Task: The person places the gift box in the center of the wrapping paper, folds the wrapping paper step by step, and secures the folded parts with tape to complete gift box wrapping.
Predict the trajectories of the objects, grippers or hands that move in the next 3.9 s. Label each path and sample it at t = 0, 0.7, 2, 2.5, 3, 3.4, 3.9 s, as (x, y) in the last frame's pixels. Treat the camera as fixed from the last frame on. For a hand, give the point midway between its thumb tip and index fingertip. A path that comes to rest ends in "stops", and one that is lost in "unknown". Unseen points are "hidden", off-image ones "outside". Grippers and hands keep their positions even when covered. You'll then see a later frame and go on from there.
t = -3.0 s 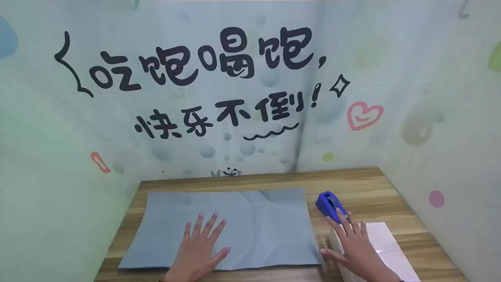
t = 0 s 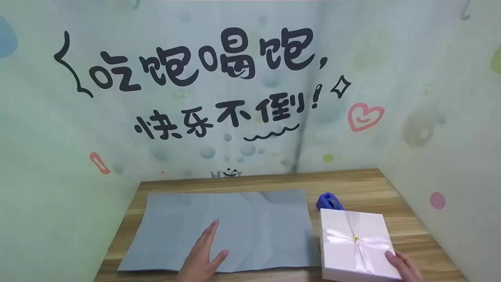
pink gift box with ribbon: (356, 244) (302, 246) (228, 219) stops
left hand: (224, 228) (255, 246) (201, 220) (199, 219) stops
right hand: (384, 247) (334, 246) unknown

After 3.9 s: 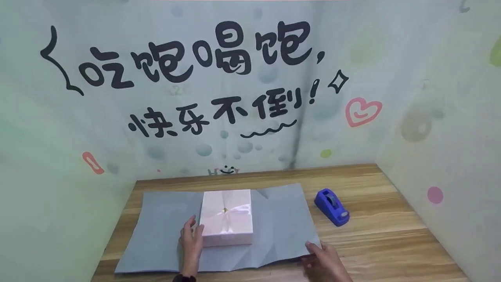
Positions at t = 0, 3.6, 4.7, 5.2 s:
pink gift box with ribbon: (226, 216) (247, 225) stops
blue-grey wrapping paper sheet: (222, 233) (242, 248) (253, 244) (254, 244)
right hand: (303, 239) (336, 250) (273, 267) (263, 274)

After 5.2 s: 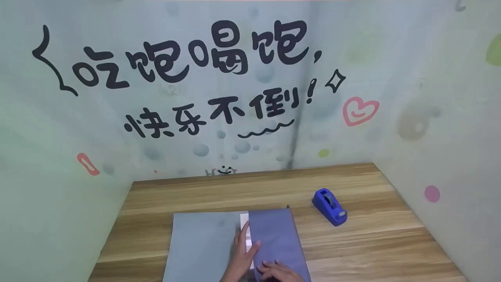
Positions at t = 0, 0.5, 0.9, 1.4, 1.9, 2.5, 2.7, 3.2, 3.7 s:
right hand: (261, 275) (278, 226) (275, 205) (275, 198) (276, 197) (275, 197) (273, 197) (277, 194) (278, 185)

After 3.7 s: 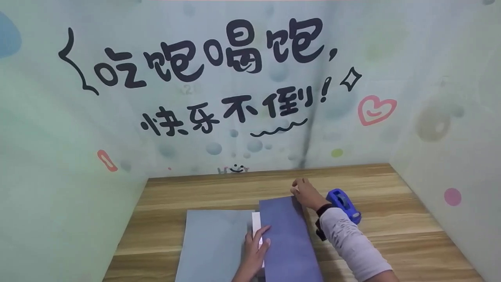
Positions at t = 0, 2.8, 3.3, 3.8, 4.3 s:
blue-grey wrapping paper sheet: (263, 243) (255, 244) (253, 240) (270, 237) (278, 232)
left hand: (269, 226) (184, 263) (198, 244) (247, 228) (283, 229)
right hand: (291, 184) (277, 240) stops

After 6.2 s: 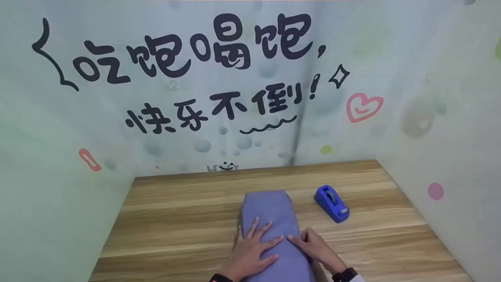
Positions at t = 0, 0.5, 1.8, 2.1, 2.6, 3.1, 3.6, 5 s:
blue-grey wrapping paper sheet: (273, 236) (273, 235) (276, 236) (274, 236) (274, 237) (264, 237) stops
left hand: (280, 240) (262, 221) (249, 225) (249, 221) (285, 232) (277, 230) stops
right hand: (294, 232) (294, 233) (296, 229) (294, 230) (293, 229) (283, 228) (281, 229) (340, 202)

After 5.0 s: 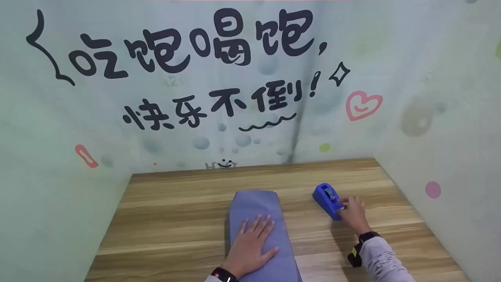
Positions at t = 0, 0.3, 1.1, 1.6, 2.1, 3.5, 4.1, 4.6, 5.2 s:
strip of clear tape: hidden (340, 198) (344, 208) (345, 210) (347, 211) (295, 212) (285, 227) stops
right hand: (338, 200) (341, 194) (347, 201) (347, 206) (346, 205) (297, 211) (285, 218) (283, 221) (284, 225)

